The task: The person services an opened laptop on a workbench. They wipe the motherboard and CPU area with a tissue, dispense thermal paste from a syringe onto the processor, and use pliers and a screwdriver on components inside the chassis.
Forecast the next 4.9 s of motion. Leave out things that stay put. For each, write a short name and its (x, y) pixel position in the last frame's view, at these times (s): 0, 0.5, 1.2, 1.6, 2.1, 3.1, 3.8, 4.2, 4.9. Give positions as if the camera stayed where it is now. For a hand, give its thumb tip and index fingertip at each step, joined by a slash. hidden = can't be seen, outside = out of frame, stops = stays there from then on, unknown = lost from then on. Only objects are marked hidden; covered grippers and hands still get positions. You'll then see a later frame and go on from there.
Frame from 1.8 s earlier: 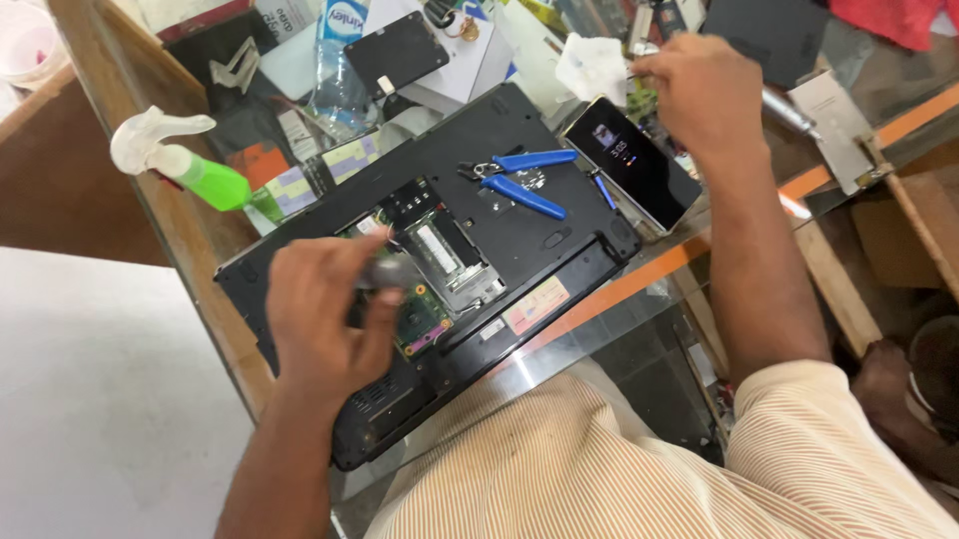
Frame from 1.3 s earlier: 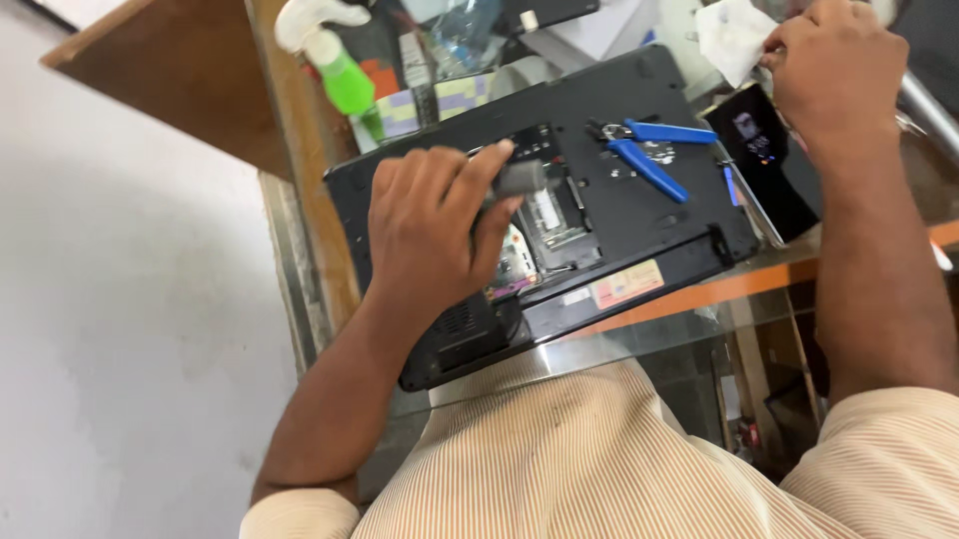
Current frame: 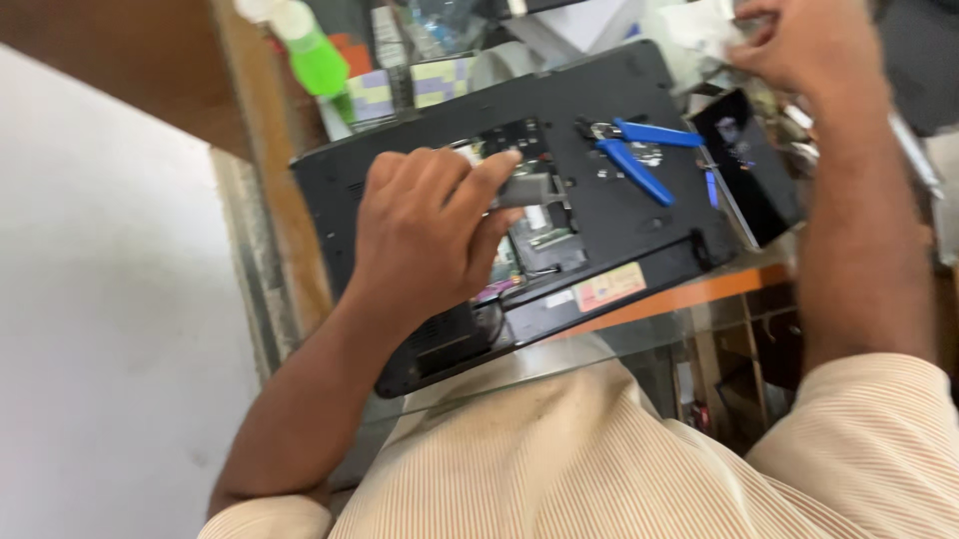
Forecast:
thermal paste syringe: (506, 193) (497, 180) (489, 165) (479, 167) (450, 152) (447, 156) (484, 230) (503, 253) (507, 254)
metal tweezers: hidden (774, 2) (698, 131) (653, 174) (634, 200) (634, 200) (703, 170) (697, 164) (582, 183)
crumpled white tissue: (698, 33) (735, 57) (715, 55) stops
left hand: (518, 209)/(510, 157) (510, 195)/(498, 145) (507, 179)/(492, 135) (514, 181)/(496, 135) (483, 164)/(472, 126) (479, 166)/(469, 127) (524, 248)/(547, 196) (546, 260)/(563, 228) (539, 268)/(552, 236)
right hand: (731, 62)/(749, 22) (786, 34)/(787, 32) (638, 135)/(680, 119) (600, 166)/(641, 159) (593, 181)/(637, 160) (594, 179)/(637, 165) (694, 170)/(718, 127) (690, 164)/(706, 122) (568, 241)/(553, 227)

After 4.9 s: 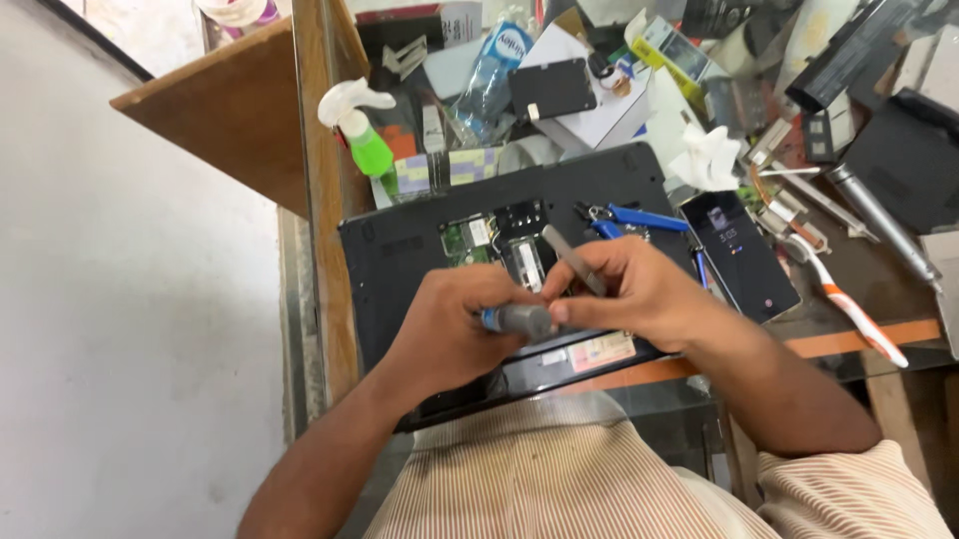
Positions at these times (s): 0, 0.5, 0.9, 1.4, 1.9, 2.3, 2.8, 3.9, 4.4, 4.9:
thermal paste syringe: (502, 319) (504, 322) (545, 283) (567, 284) (564, 286) (562, 284) (546, 290) (515, 296) (496, 281) (495, 293)
metal tweezers: (575, 262) (578, 272) (670, 227) (674, 238) (670, 253) (688, 255) (675, 280) (747, 204) (704, 98) (677, 86)
small red syringe cap: hidden hidden (629, 232) (625, 250) (625, 256) (627, 258) hidden (562, 285) (547, 254) (537, 211)
left hand: (531, 334)/(541, 306) (536, 331)/(532, 308) (566, 299)/(555, 262) (593, 296)/(584, 266) (591, 298)/(581, 267) (584, 295)/(580, 260) (560, 312)/(559, 270) (517, 317)/(517, 259) (521, 288)/(525, 247) (507, 239)/(546, 243)
right hand: (560, 312)/(549, 299) (560, 325)/(540, 307) (649, 225)/(648, 198) (650, 242)/(650, 209) (645, 253)/(654, 225) (633, 254)/(627, 249) (615, 287)/(606, 273) (685, 223)/(693, 225) (696, 110)/(703, 103) (678, 108)/(693, 96)

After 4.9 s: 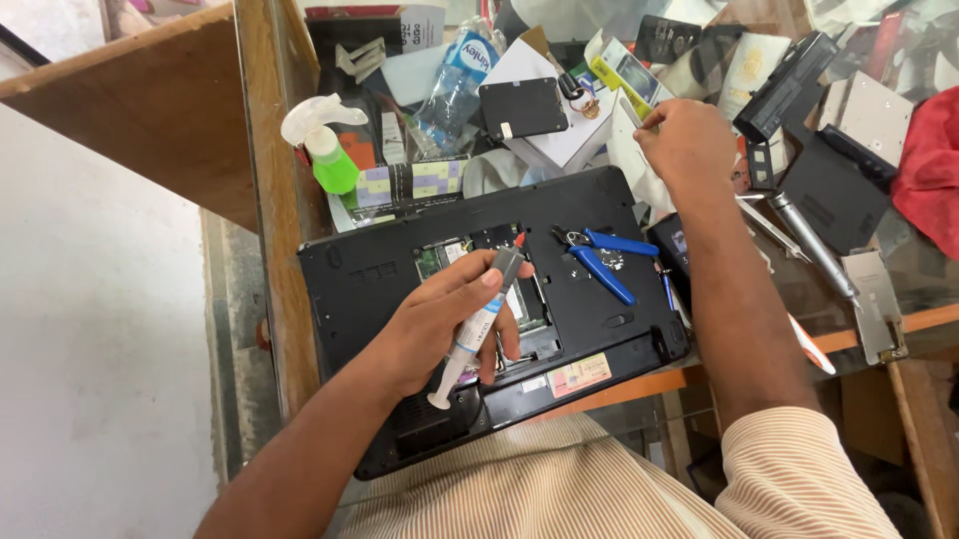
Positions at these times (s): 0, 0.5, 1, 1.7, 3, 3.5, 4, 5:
thermal paste syringe: (477, 325) (475, 361) (465, 362) (478, 315) (504, 285) (735, 249) (645, 229) (654, 240)
metal tweezers: (634, 111) (653, 152) (653, 152) (653, 152) (653, 152) (653, 152) (653, 152) hidden
small red syringe cap: (520, 240) (535, 287) (513, 286) (446, 240) hidden hidden hidden hidden
left hand: (492, 270)/(526, 270) (516, 330)/(536, 285) (502, 320)/(519, 282) (480, 291)/(450, 228) (427, 288)/(409, 281) (510, 327)/(506, 319) (489, 303)/(494, 277) (416, 254)/(454, 241)
right hand: (636, 132)/(649, 122) (562, 299)/(571, 271) (530, 329)/(531, 312) (534, 336)/(542, 323) (516, 319)/(524, 268) (718, 267)/(744, 247) (661, 221)/(676, 237) (625, 285)/(664, 304)

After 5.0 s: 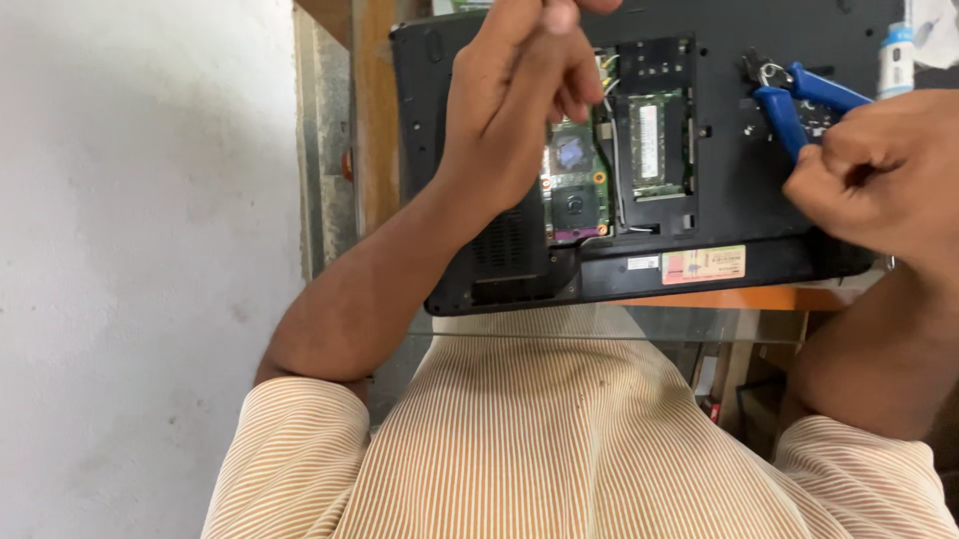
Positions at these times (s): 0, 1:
left hand: (557, 23)/(609, 21) (587, 68)/(588, 72)

